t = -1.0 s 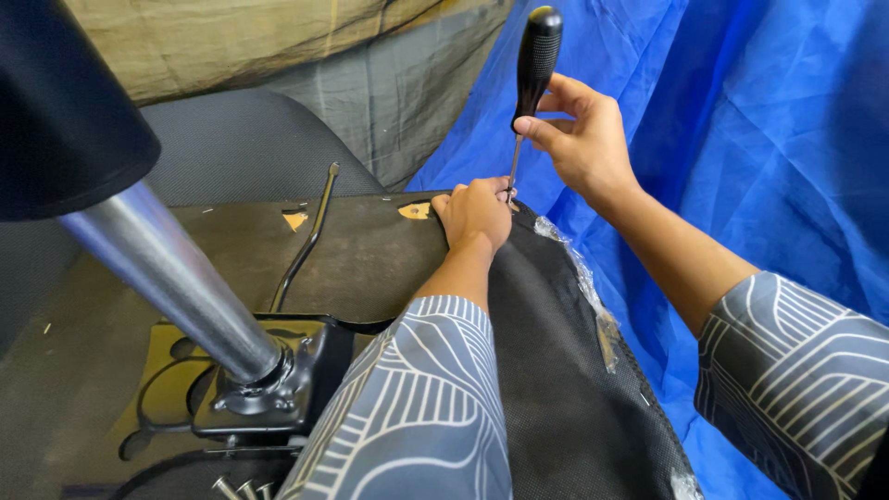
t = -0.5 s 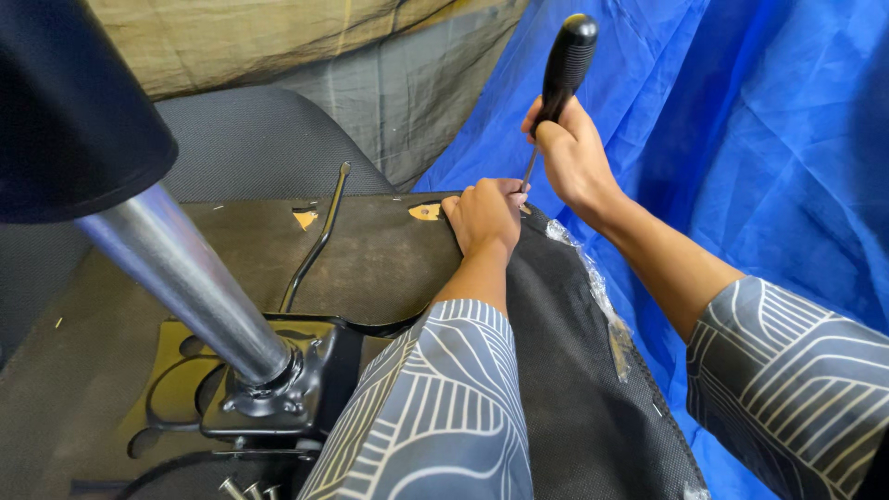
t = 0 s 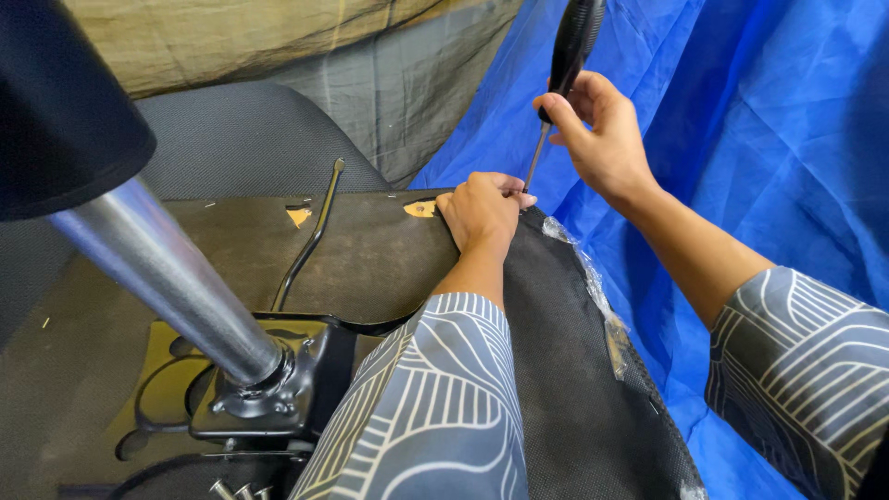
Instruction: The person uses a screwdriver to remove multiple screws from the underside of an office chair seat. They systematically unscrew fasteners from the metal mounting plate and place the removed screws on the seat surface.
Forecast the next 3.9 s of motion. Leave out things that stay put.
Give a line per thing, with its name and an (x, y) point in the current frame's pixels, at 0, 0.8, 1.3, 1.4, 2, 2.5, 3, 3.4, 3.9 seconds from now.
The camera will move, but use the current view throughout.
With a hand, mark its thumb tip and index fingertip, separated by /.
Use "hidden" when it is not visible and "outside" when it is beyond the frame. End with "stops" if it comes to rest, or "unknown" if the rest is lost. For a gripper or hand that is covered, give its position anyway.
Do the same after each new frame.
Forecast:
black-handled screwdriver: (564, 72) (600, 91) (591, 94) (575, 99) (619, 112) (590, 119) (540, 177) (498, 201) (481, 223)
black office chair seat: (375, 354) (375, 354) (375, 354) (375, 354) (375, 354) (375, 354) (375, 354) (403, 300) (355, 348)
metal mounting plate with gas cylinder: (258, 389) (258, 389) (258, 389) (258, 389) (258, 389) (258, 389) (258, 389) (274, 251) (234, 288)
silver screw: (524, 194) (517, 192) (506, 189) (504, 189) (500, 190) hidden hidden hidden hidden
left hand: (530, 198)/(518, 189) (527, 196)/(517, 173) (524, 192)/(509, 186) (520, 189)/(510, 188) (518, 189)/(506, 190) (520, 197)/(509, 226) (283, 203)/(292, 190) (141, 212)/(82, 230) (60, 255)/(97, 295)
right hand: (549, 99)/(552, 89) (553, 119)/(579, 94) (553, 110)/(564, 103) (535, 123)/(548, 111) (582, 113)/(589, 114) (571, 109)/(575, 136) (523, 188)/(535, 196) (495, 237)/(488, 206) (481, 247)/(512, 189)

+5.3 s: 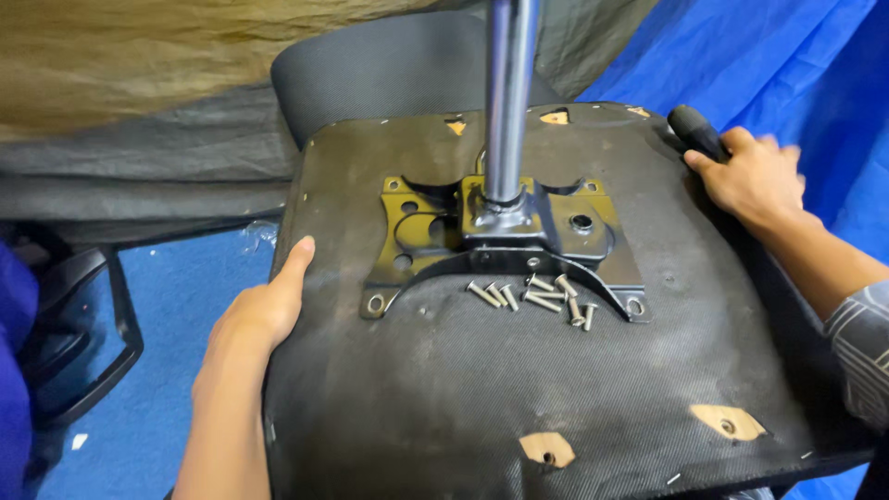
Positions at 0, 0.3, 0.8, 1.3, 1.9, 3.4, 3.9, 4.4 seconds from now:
black-handled screwdriver: (708, 144) (635, 126) (586, 144) (607, 151) (617, 139) (402, 191) (508, 163) (522, 166)
black office chair seat: (542, 299) (524, 303) stops
metal mounting plate with gas cylinder: (503, 225) (503, 224) (508, 214) (523, 212) (459, 242) stops
left hand: (302, 245)/(267, 302) (370, 245)/(336, 241) (427, 277)/(413, 271) (447, 283)/(463, 244) (494, 314)/(494, 267) (377, 294)/(383, 250) (372, 281)/(353, 235) (385, 296)/(373, 257)
right hand: (685, 156)/(723, 140) (611, 142)/(647, 121) (572, 162)/(595, 156) (587, 164)/(615, 144) (589, 161)/(617, 139) (369, 234)/(406, 217) (467, 165)/(523, 157) (490, 175)/(512, 161)

